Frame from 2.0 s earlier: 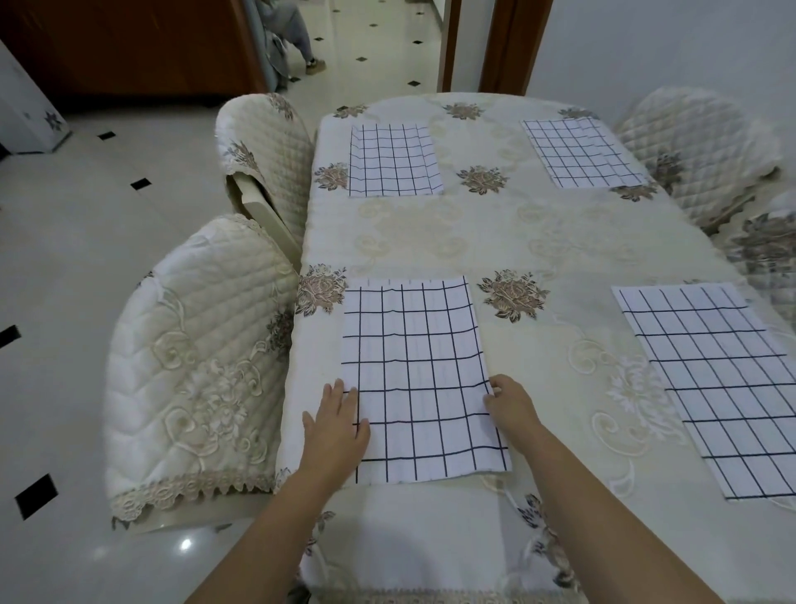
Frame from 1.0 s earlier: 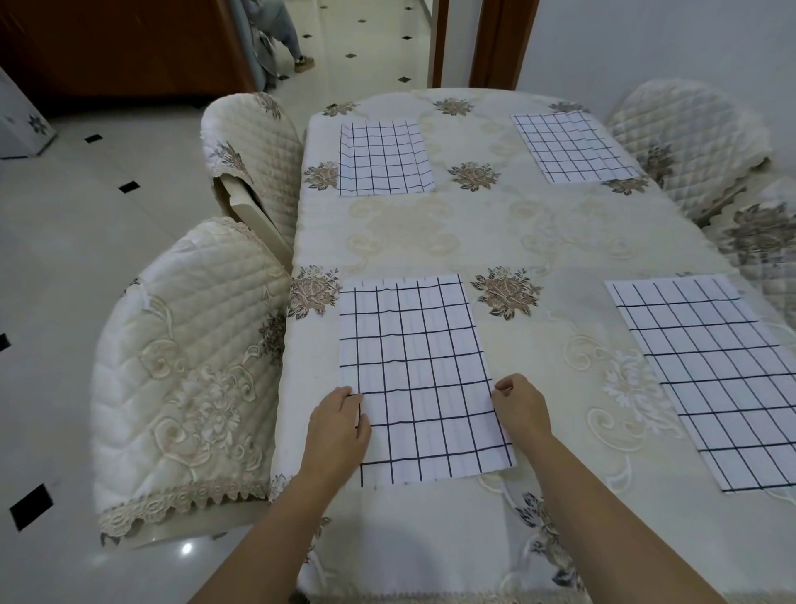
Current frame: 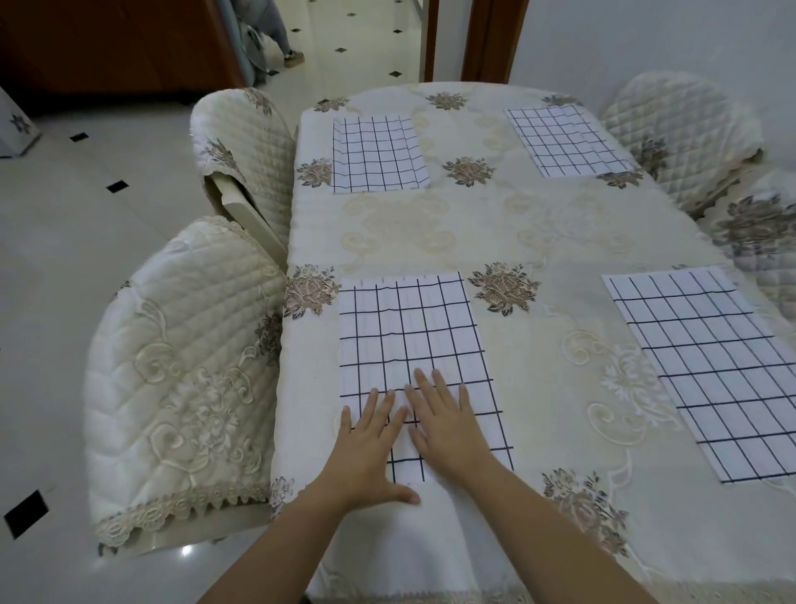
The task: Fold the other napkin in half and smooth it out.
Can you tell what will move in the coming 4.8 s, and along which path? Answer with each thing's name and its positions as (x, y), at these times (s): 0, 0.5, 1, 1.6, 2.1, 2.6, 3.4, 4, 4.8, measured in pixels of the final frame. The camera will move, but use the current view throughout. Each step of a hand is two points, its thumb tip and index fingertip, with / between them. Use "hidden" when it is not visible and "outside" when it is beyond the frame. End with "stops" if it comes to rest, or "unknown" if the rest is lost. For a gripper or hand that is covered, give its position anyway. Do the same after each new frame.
white napkin with black grid: (417, 369) (417, 369) (417, 369) (417, 369) (417, 369) (409, 366) (408, 360) (405, 352) (411, 347)
left hand: (424, 500)/(401, 396) (405, 448)/(394, 391) (387, 402)/(378, 396) (397, 367)/(389, 344) (369, 312)/(367, 305) (373, 286)/(362, 278) (373, 280)/(368, 285) (371, 273)/(362, 280) (367, 274)/(358, 282)
right hand: (413, 431)/(413, 402) (442, 408)/(442, 375) (453, 389)/(459, 379) (424, 357)/(429, 329) (427, 303)/(431, 298) (406, 283)/(416, 271) (411, 282)/(411, 276) (422, 279)/(434, 270) (453, 280)/(463, 279)

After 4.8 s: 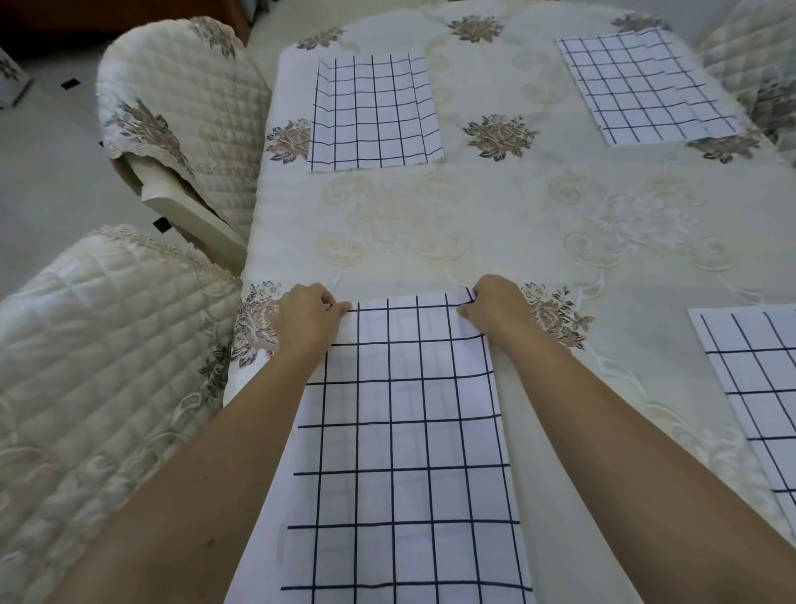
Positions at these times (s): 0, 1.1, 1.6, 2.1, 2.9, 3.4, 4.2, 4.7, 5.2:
white napkin with black grid: (394, 430) (400, 440) (400, 440) (400, 440) (405, 453) (415, 454) (412, 446) stops
left hand: (346, 297)/(334, 308) (381, 332)/(355, 292) (374, 324)/(354, 292) (372, 327)/(360, 309) (339, 417)/(328, 390) (391, 447)/(385, 405) (403, 449)/(396, 399) (415, 466)/(405, 432) (375, 440)/(370, 398)
right hand: (466, 306)/(479, 310) (399, 329)/(409, 287) (453, 323)/(472, 288) (493, 336)/(485, 303) (511, 439)/(514, 437) (531, 451)/(535, 450) (511, 463)/(532, 462) (459, 428)/(468, 391) (464, 433)/(475, 387)

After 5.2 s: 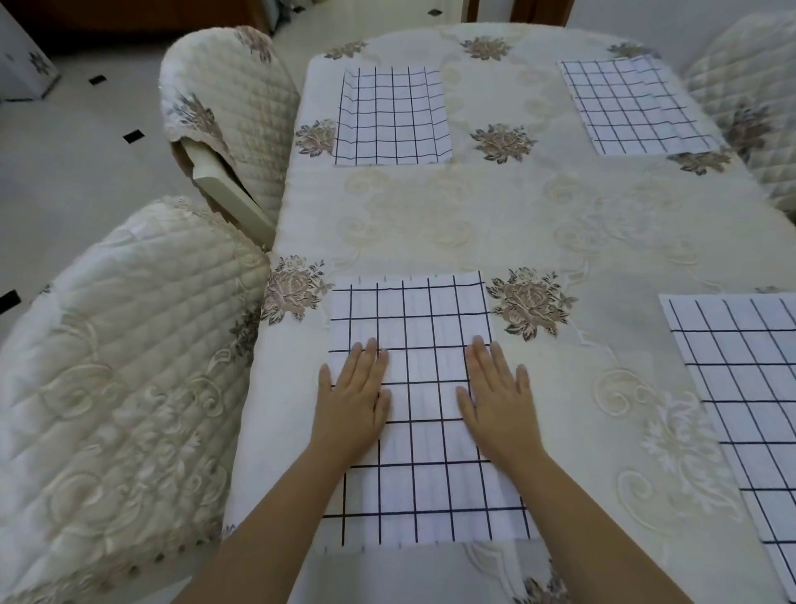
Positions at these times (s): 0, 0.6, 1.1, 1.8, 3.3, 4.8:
left hand: (384, 390)/(380, 357) (390, 330)/(393, 310) (353, 335)/(334, 306) (367, 443)/(361, 408) (374, 602)/(349, 490) outside
right hand: (461, 387)/(471, 351) (413, 326)/(414, 303) (481, 319)/(497, 286) (480, 430)/(487, 385) (510, 490)/(529, 474) outside

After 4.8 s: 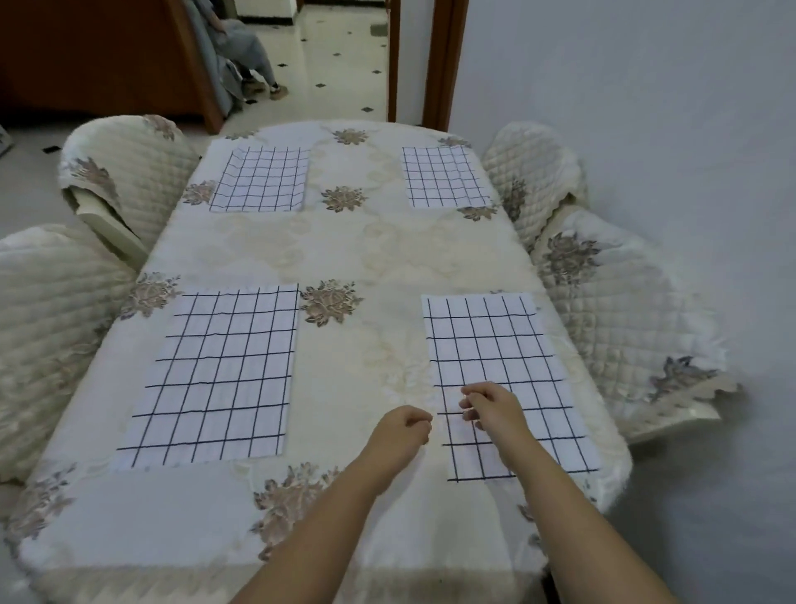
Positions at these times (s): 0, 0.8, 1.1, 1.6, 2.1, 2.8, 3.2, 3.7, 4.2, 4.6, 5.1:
white napkin with black grid: (500, 376) (500, 376) (500, 376) (495, 378) (485, 361) (487, 354) stops
left hand: (424, 423)/(434, 418) (450, 413)/(449, 409) (452, 415)/(449, 414) (443, 406)/(441, 397) (426, 389)/(432, 382) (427, 405)/(430, 399) (462, 426)/(424, 382) (466, 439)/(433, 387) (463, 406)/(437, 377) (454, 404)/(434, 378) (445, 413)/(430, 386)
right hand: (475, 396)/(462, 391) (552, 396)/(555, 397) (551, 398)/(563, 402) (556, 397)/(569, 395) (548, 367)/(547, 373) (549, 374)/(561, 370) (552, 373)/(561, 378) (558, 373)/(562, 380) (542, 360)/(542, 350) (464, 390)/(457, 371) (512, 371)/(512, 353)

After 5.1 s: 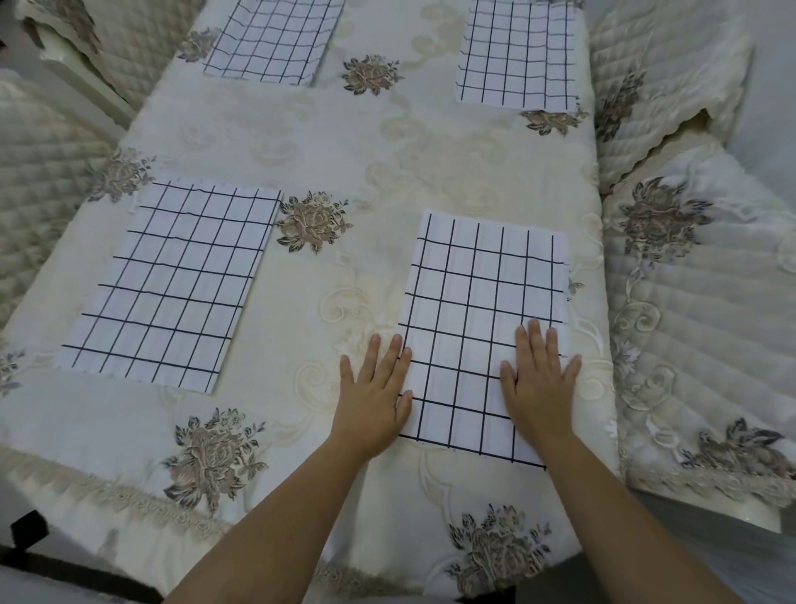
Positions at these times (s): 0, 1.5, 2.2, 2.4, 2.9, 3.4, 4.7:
white napkin with black grid: (485, 329) (485, 329) (485, 329) (483, 327) (485, 328) (486, 328) (458, 327)
left hand: (403, 391)/(400, 352) (228, 389)/(242, 376) (269, 374)/(288, 352) (293, 366)/(298, 331) (288, 361)/(297, 332) stops
right hand: (504, 362)/(519, 335) (331, 330)/(311, 320) (373, 356)/(391, 346) (384, 351)/(412, 332) (392, 352)/(418, 330) (407, 352)/(426, 331) (385, 369)/(380, 350)

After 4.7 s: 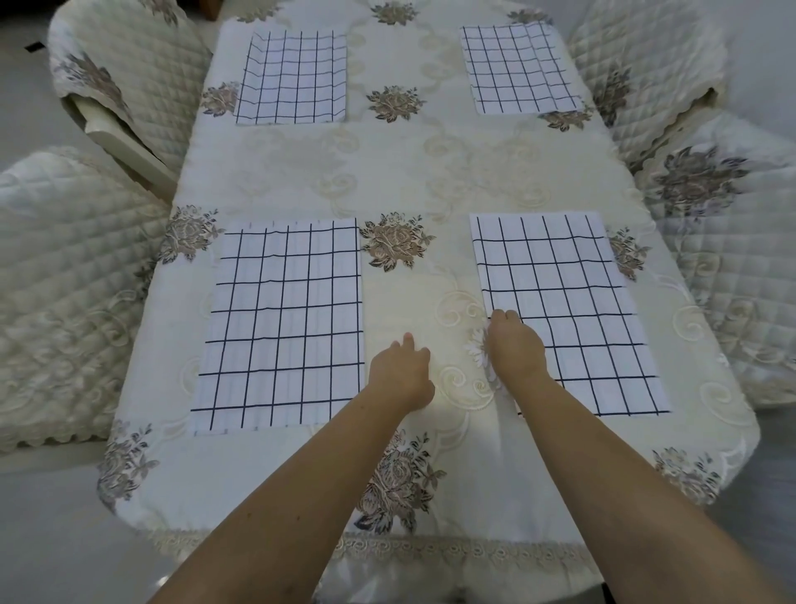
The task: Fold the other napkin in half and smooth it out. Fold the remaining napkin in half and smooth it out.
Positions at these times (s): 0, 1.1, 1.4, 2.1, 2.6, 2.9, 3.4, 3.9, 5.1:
left hand: (424, 370)/(418, 347) (496, 417)/(484, 377) (501, 408)/(490, 381) (497, 402)/(491, 356) (307, 452)/(326, 443) outside outside outside outside
right hand: (513, 358)/(502, 342) (518, 344)/(519, 330) (496, 343)/(484, 316) (489, 299)/(497, 265) (439, 400)/(420, 387) (282, 519)/(248, 542) outside outside outside

